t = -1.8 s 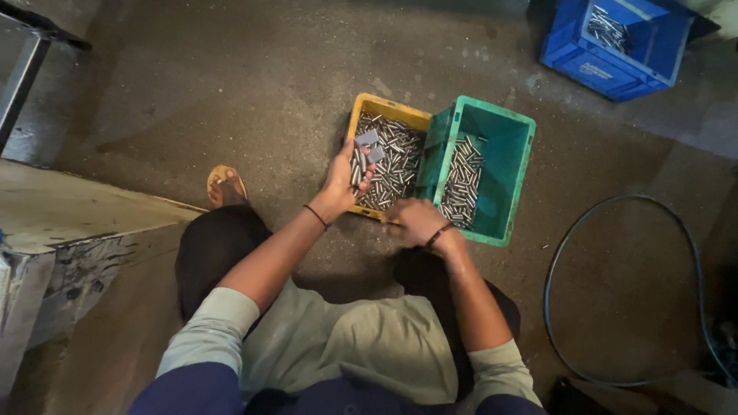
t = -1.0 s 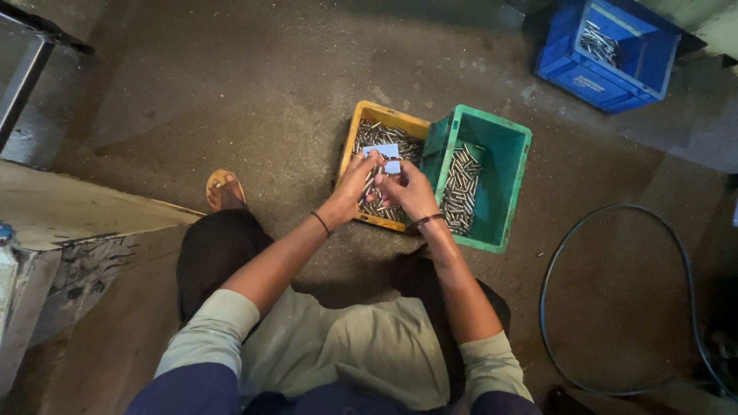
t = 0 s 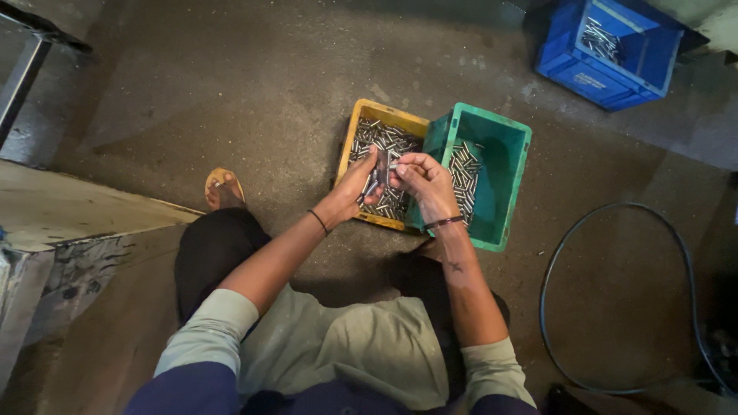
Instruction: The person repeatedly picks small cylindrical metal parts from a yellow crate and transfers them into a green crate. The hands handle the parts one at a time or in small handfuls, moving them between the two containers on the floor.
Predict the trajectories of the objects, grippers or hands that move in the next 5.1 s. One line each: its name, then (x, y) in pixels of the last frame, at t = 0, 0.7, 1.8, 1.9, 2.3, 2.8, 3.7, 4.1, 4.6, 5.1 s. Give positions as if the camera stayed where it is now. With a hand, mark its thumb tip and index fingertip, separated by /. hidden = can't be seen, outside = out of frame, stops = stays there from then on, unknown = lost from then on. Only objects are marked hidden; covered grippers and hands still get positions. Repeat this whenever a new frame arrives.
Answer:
flat grey metal slotted gauge: (383, 166) (374, 157) (386, 168) (386, 167) (380, 166) (362, 151) (385, 166) (372, 153) (385, 162) (374, 154)
left hand: (373, 148)/(385, 166) (358, 142)/(370, 158) (377, 147)/(391, 171) (378, 147)/(392, 170) (373, 143)/(385, 165) (345, 143)/(369, 154) (372, 148)/(388, 163) (358, 139)/(375, 152) (369, 147)/(387, 160) (360, 141)/(381, 153)
right hand: (403, 167)/(401, 160) (370, 182)/(381, 177) (399, 170)/(393, 165) (402, 167)/(393, 164) (395, 163)/(388, 167) (367, 185)/(383, 170) (395, 168)/(394, 162) (383, 175)/(391, 168) (405, 160)/(395, 157) (419, 151)/(406, 164)

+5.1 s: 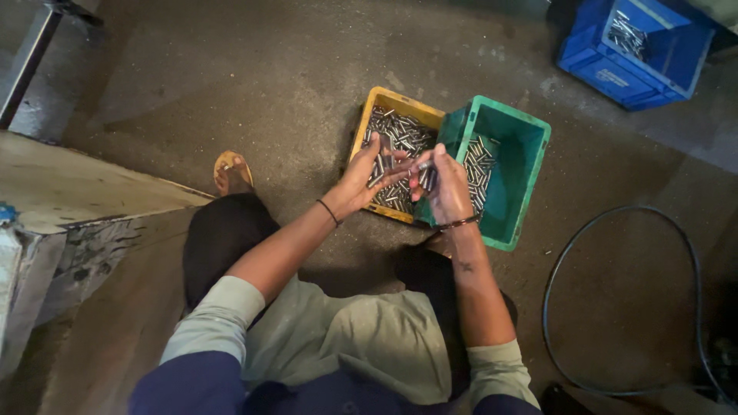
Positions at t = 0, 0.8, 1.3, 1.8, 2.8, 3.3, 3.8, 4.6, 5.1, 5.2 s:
left hand: (372, 136)/(393, 148) (368, 133)/(386, 142) (386, 141)/(404, 158) (373, 129)/(387, 152) (383, 136)/(401, 155) (374, 132)/(394, 146) (369, 129)/(383, 151) (384, 135)/(399, 155) (373, 125)/(411, 142) (370, 131)/(402, 144)
right hand: (432, 150)/(418, 163) (415, 164)/(401, 163) (411, 161)/(403, 158) (392, 172)/(392, 169) (407, 164)/(403, 156) (418, 159)/(411, 157) (387, 180)/(391, 163) (409, 162)/(403, 153) (380, 172)/(389, 165) (377, 174)/(391, 164)

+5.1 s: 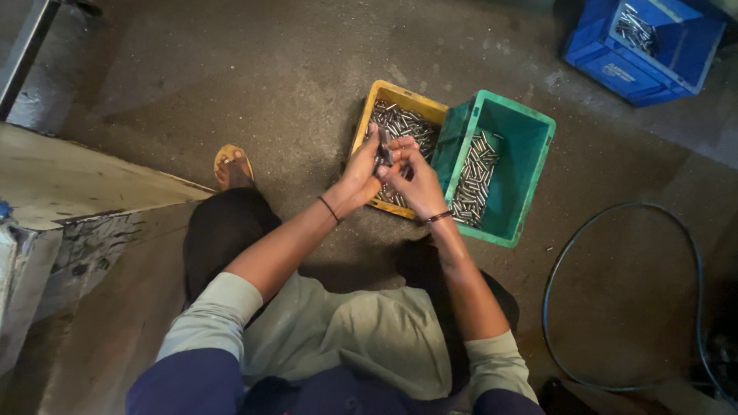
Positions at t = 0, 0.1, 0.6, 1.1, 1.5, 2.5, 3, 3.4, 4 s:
left hand: (374, 121)/(412, 138) (371, 128)/(403, 140) (365, 125)/(397, 139) (383, 130)/(400, 149) (368, 121)/(404, 133) (372, 121)/(392, 138) (381, 127)/(404, 146) (373, 122)/(405, 140) (365, 120)/(389, 127)
right hand: (381, 169)/(390, 162) (378, 170)/(392, 161) (402, 164)/(401, 159) (409, 156)/(403, 150) (379, 166)/(390, 156) (410, 152)/(404, 146) (405, 155)/(400, 147) (420, 149)/(407, 157) (394, 169)/(391, 162)

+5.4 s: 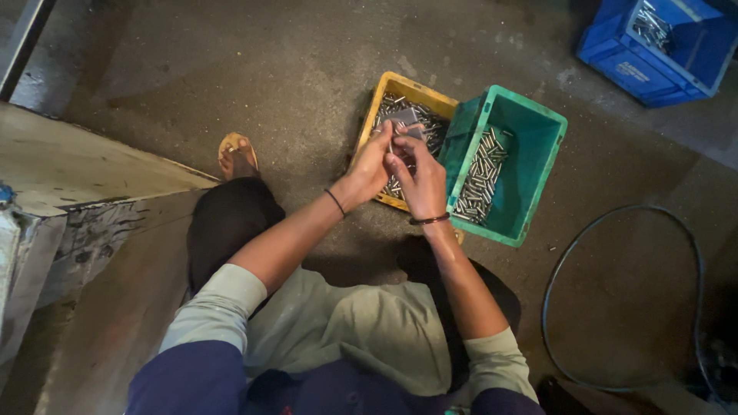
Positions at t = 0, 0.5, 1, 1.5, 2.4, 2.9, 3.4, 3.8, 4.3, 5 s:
flat grey metal slotted gauge: (404, 121) (398, 125) (403, 139) (407, 141) (393, 127) (411, 146) (390, 130) (393, 134) (407, 142) (409, 140)
left hand: (386, 123)/(409, 127) (378, 117)/(408, 125) (390, 114)/(410, 134) (395, 119)/(413, 139) (377, 107)/(405, 115) (403, 124)/(417, 143) (375, 109)/(399, 126) (381, 113)/(400, 127) (398, 122)/(412, 133) (400, 120)/(414, 132)
right hand: (389, 159)/(400, 140) (398, 159)/(399, 148) (432, 149)/(428, 142) (424, 148)/(422, 141) (408, 165)/(403, 158) (424, 155)/(421, 144) (462, 158)/(456, 135) (453, 171)/(482, 154) (448, 155)/(477, 140) (459, 152)/(467, 153)

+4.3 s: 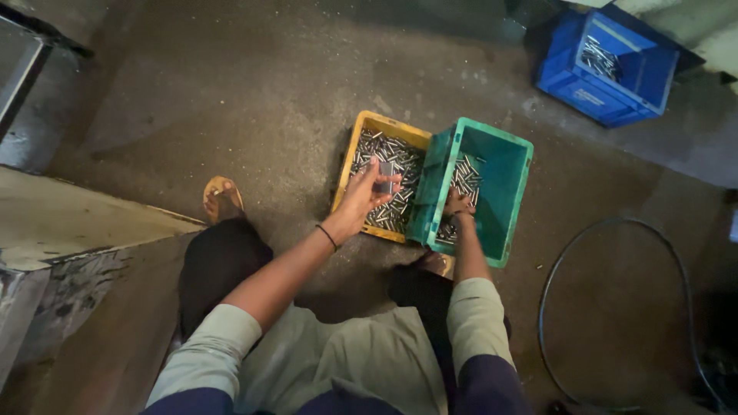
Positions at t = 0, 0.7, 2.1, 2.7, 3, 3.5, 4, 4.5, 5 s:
flat grey metal slotted gauge: (384, 178) (386, 176) (376, 178) (384, 171) (379, 163) (381, 156) (385, 165) (393, 183) (393, 185)
handful of small steel pins: hidden hidden (493, 197) (405, 194) (368, 206) (364, 198) (370, 201) (375, 214) (374, 213)
left hand: (373, 160)/(388, 169) (375, 158)/(389, 168) (368, 159)/(381, 172) (376, 168)/(392, 171) (363, 156)/(377, 167) (359, 161)/(376, 169) (369, 165)/(382, 173) (380, 170)/(388, 188) (381, 169)/(387, 189)
right hand: (424, 186)/(450, 171) (435, 183)/(443, 183) (517, 167)/(506, 164) (438, 171)/(418, 177) (370, 202)/(361, 202) (370, 194)/(363, 183) (386, 202)/(374, 186) (427, 177)/(417, 171) (420, 184)/(414, 174)

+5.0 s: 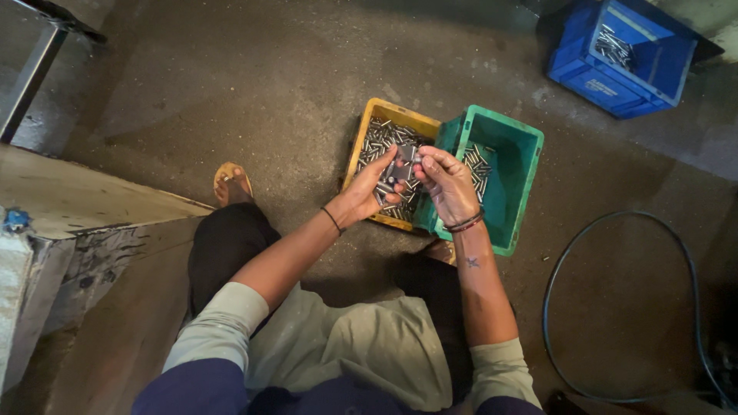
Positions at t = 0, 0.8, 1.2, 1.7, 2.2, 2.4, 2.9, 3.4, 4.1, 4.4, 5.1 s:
flat grey metal slotted gauge: (404, 161) (390, 148) (389, 149) (389, 156) (389, 160) (395, 162) (382, 154) (374, 151) (389, 166) (386, 161) (374, 149)
handful of small steel pins: (384, 189) (376, 177) (375, 179) (374, 183) (375, 184) (379, 184) (375, 178) (370, 174) (380, 188) (378, 185) (370, 172)
left hand: (392, 145)/(397, 165) (370, 143)/(382, 156) (370, 146)/(382, 158) (373, 152)/(383, 163) (379, 145)/(384, 164) (387, 144)/(389, 165) (371, 137)/(380, 157) (360, 136)/(372, 149) (384, 142)/(397, 160) (380, 139)/(392, 159) (362, 132)/(372, 148)
right hand: (429, 161)/(424, 151) (381, 191)/(384, 173) (378, 189)/(379, 176) (381, 200)/(381, 186) (415, 168)/(411, 159) (410, 174)/(407, 163) (423, 155)/(415, 170) (389, 176)/(388, 167) (401, 172)/(398, 165) (410, 165)/(401, 164) (392, 175)/(394, 165)

